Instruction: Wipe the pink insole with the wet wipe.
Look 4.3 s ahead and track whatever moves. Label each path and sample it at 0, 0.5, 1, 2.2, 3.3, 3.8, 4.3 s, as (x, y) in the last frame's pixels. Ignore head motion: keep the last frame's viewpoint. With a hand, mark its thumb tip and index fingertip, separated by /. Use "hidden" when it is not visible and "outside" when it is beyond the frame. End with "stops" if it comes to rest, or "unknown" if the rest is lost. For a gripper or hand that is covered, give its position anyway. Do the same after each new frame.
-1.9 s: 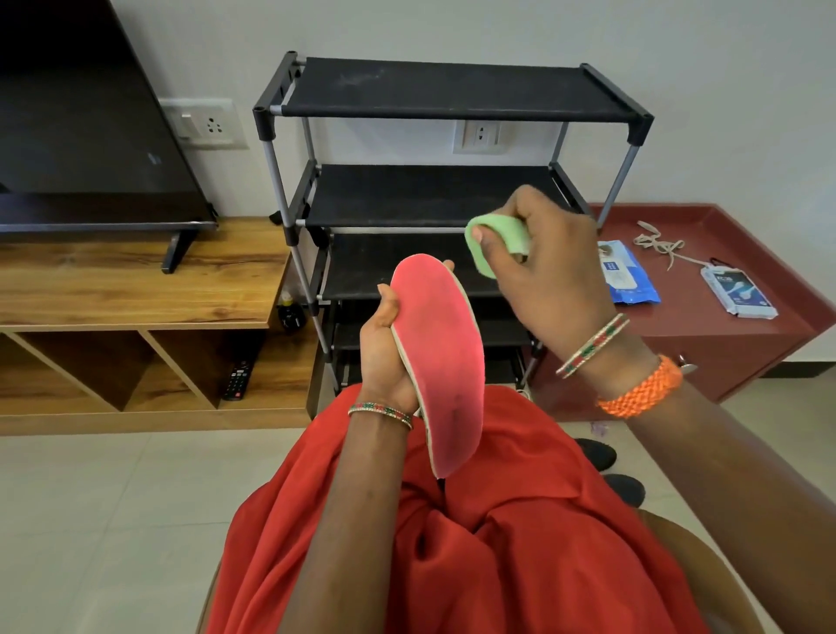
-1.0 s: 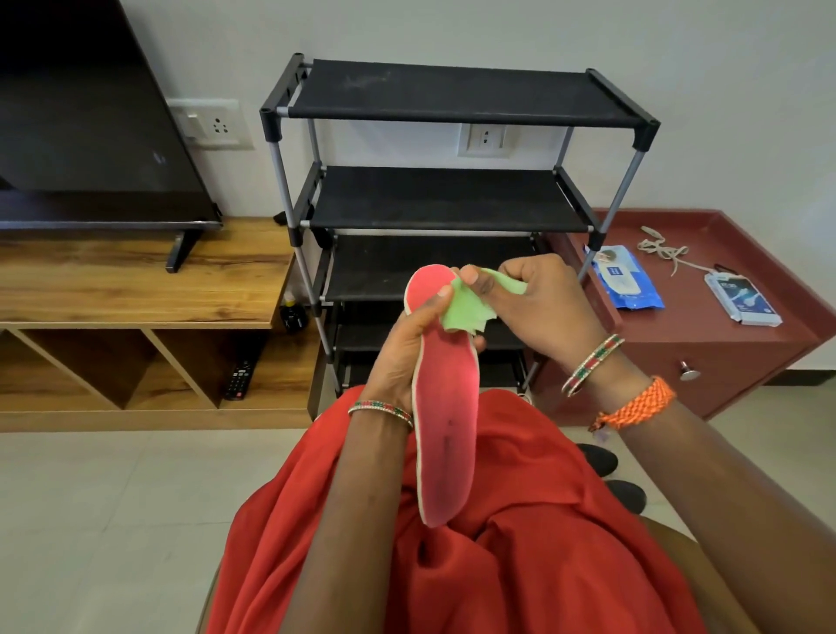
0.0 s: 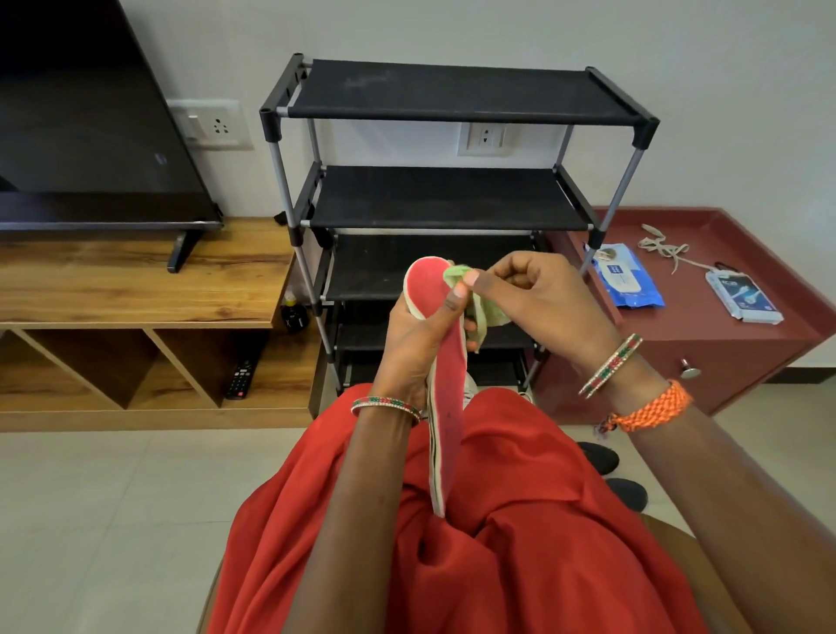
pink insole: (447, 379) (435, 384) (441, 388) (443, 381) (462, 389) (455, 379) (456, 366)
green wet wipe: (478, 301) (503, 311) (505, 308) (495, 324) (439, 288) (431, 272) (463, 246)
left hand: (471, 287)/(468, 284) (469, 333)/(478, 299) (490, 339)/(484, 307) (478, 310)/(480, 292) (416, 284)/(467, 268) (405, 279)/(470, 278) (450, 306)/(480, 306)
right hand: (466, 269)/(475, 290) (510, 256)/(500, 269) (505, 250)/(506, 271) (480, 317)/(490, 317) (450, 303)/(433, 300) (445, 284)/(425, 277) (482, 253)/(468, 248)

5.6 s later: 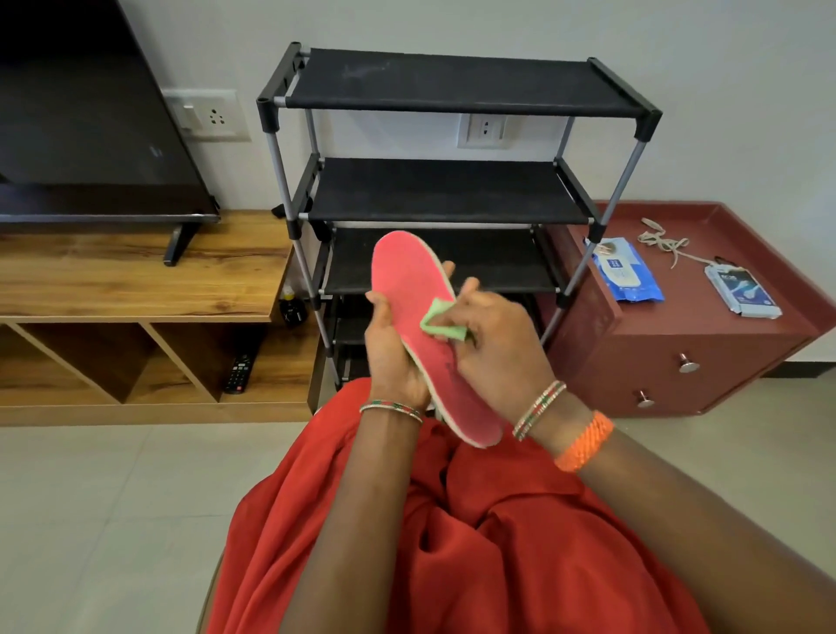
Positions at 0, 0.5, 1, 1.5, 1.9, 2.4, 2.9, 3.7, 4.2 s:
pink insole: (428, 340) (447, 352) (394, 347) (407, 327) (411, 303) (427, 280) (437, 294) (692, 469) (623, 546)
green wet wipe: (441, 320) (441, 293) (405, 357) (411, 343) (417, 314) (437, 279) (477, 365) (696, 517) hidden
left hand: (380, 283)/(452, 274) (418, 280)/(486, 283) (358, 315)/(410, 292) (373, 303)/(434, 293) (395, 300)/(457, 297) (421, 304)/(460, 288) (443, 307)/(453, 293) (603, 452)/(614, 441) (620, 469)/(640, 460)
right hand: (448, 335)/(426, 326) (446, 310)/(433, 316) (417, 387)/(392, 391) (418, 367)/(398, 360) (433, 340)/(402, 322) (437, 315)/(421, 277) (501, 344)/(481, 359) (687, 488)/(687, 493) (632, 556)/(628, 554)

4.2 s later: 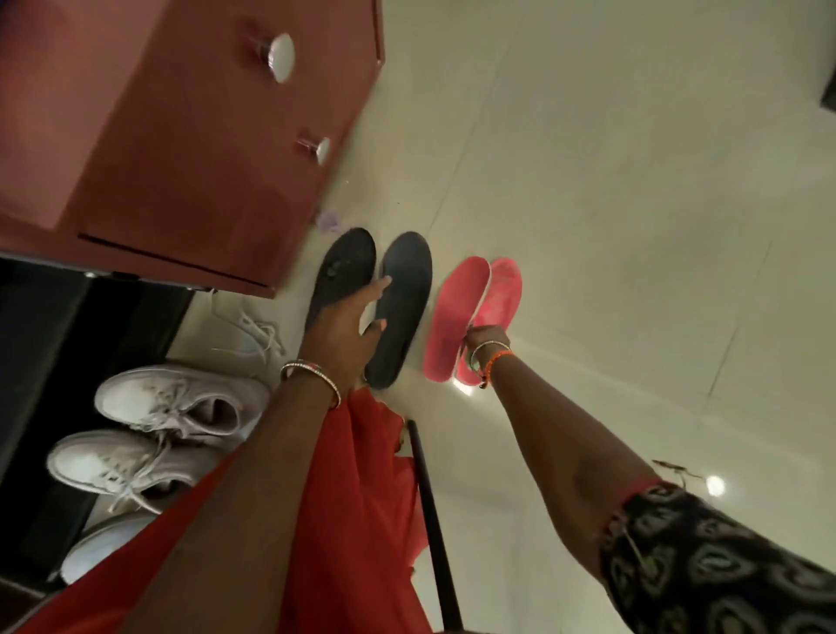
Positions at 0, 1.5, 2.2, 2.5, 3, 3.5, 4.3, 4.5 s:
pink insole: (456, 316) outside hidden hidden hidden hidden hidden hidden
pink insole with zigzag marks: (495, 311) outside hidden hidden hidden hidden hidden hidden

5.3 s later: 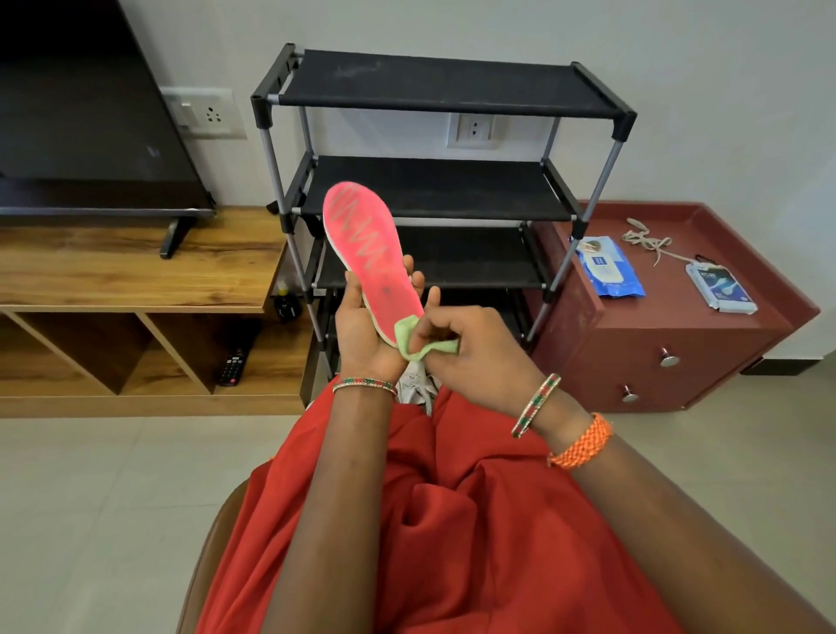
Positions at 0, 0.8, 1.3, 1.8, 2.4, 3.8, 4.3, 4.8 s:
pink insole with zigzag marks: (376, 264) (399, 233) (411, 225) (432, 228) (410, 231) (418, 250) (435, 299) (435, 306)
green wet wipe: (415, 339) (395, 302) (404, 255) (429, 247) (428, 260) (435, 259) (416, 257) (433, 296)
left hand: (358, 268)/(403, 260) (383, 250)/(445, 253) (395, 248)/(446, 243) (424, 250)/(489, 245) (397, 249)/(465, 234) (438, 280)/(470, 268) (416, 263)/(470, 265) (403, 263)/(472, 273)
right hand: (425, 353)/(410, 352) (398, 309)/(386, 300) (407, 274)/(397, 262) (441, 272)/(416, 256) (430, 283)/(410, 283) (449, 269)/(429, 262) (435, 270)/(411, 265) (445, 293)/(420, 272)

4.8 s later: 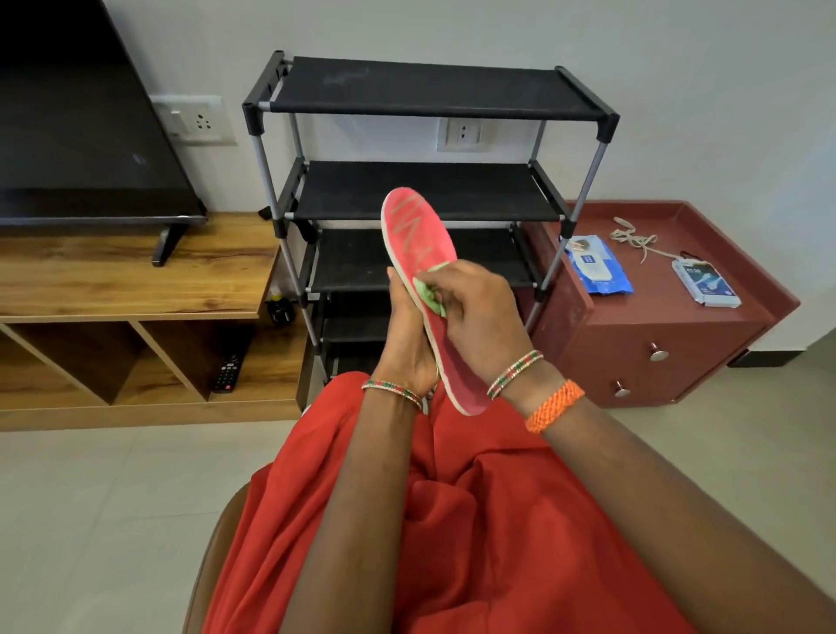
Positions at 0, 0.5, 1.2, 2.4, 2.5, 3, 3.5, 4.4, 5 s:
pink insole with zigzag marks: (430, 306) (440, 317) (421, 302) (415, 306) (423, 304) (425, 307) (428, 302) (433, 343) (422, 342)
green wet wipe: (428, 295) (439, 282) (423, 330) (428, 308) (435, 276) (436, 273) (425, 326) (420, 283) (414, 313)
left hand: (397, 265)/(465, 273) (398, 273)/(468, 277) (372, 272)/(465, 282) (367, 264)/(461, 273) (376, 264)/(452, 272) (387, 270)/(465, 263) (396, 269)/(453, 265) (398, 275)/(457, 277) (387, 283)/(458, 284)
right hand: (440, 292)/(415, 273) (448, 282)/(446, 276) (427, 346)/(418, 339) (444, 314)/(426, 313) (448, 284)/(432, 280) (440, 291)/(426, 280) (414, 335)/(412, 336) (430, 300)/(408, 296) (419, 323)/(402, 310)

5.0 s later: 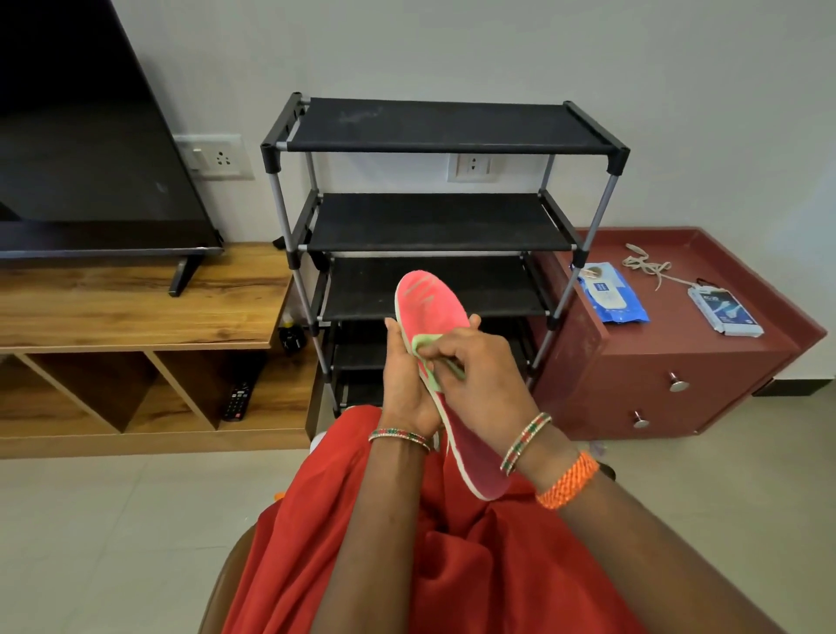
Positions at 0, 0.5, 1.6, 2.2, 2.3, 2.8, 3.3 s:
pink insole with zigzag marks: (435, 379) (431, 371) (433, 372) (392, 357) (395, 356) (475, 371) (401, 308)
green wet wipe: (427, 350) (417, 350) (424, 351) (434, 425) (430, 396) (445, 299) (418, 329)
left hand: (399, 318)/(472, 320) (391, 314)/(461, 317) (394, 313)/(463, 313) (315, 315)/(406, 297) (320, 316)/(407, 295) (448, 315)/(521, 309) (371, 320)/(450, 305)
right hand: (432, 361)/(415, 347) (423, 360)/(406, 346) (431, 361)/(412, 349) (438, 432)/(417, 420) (439, 411)/(416, 396) (457, 302)/(436, 288) (428, 344)/(409, 333)

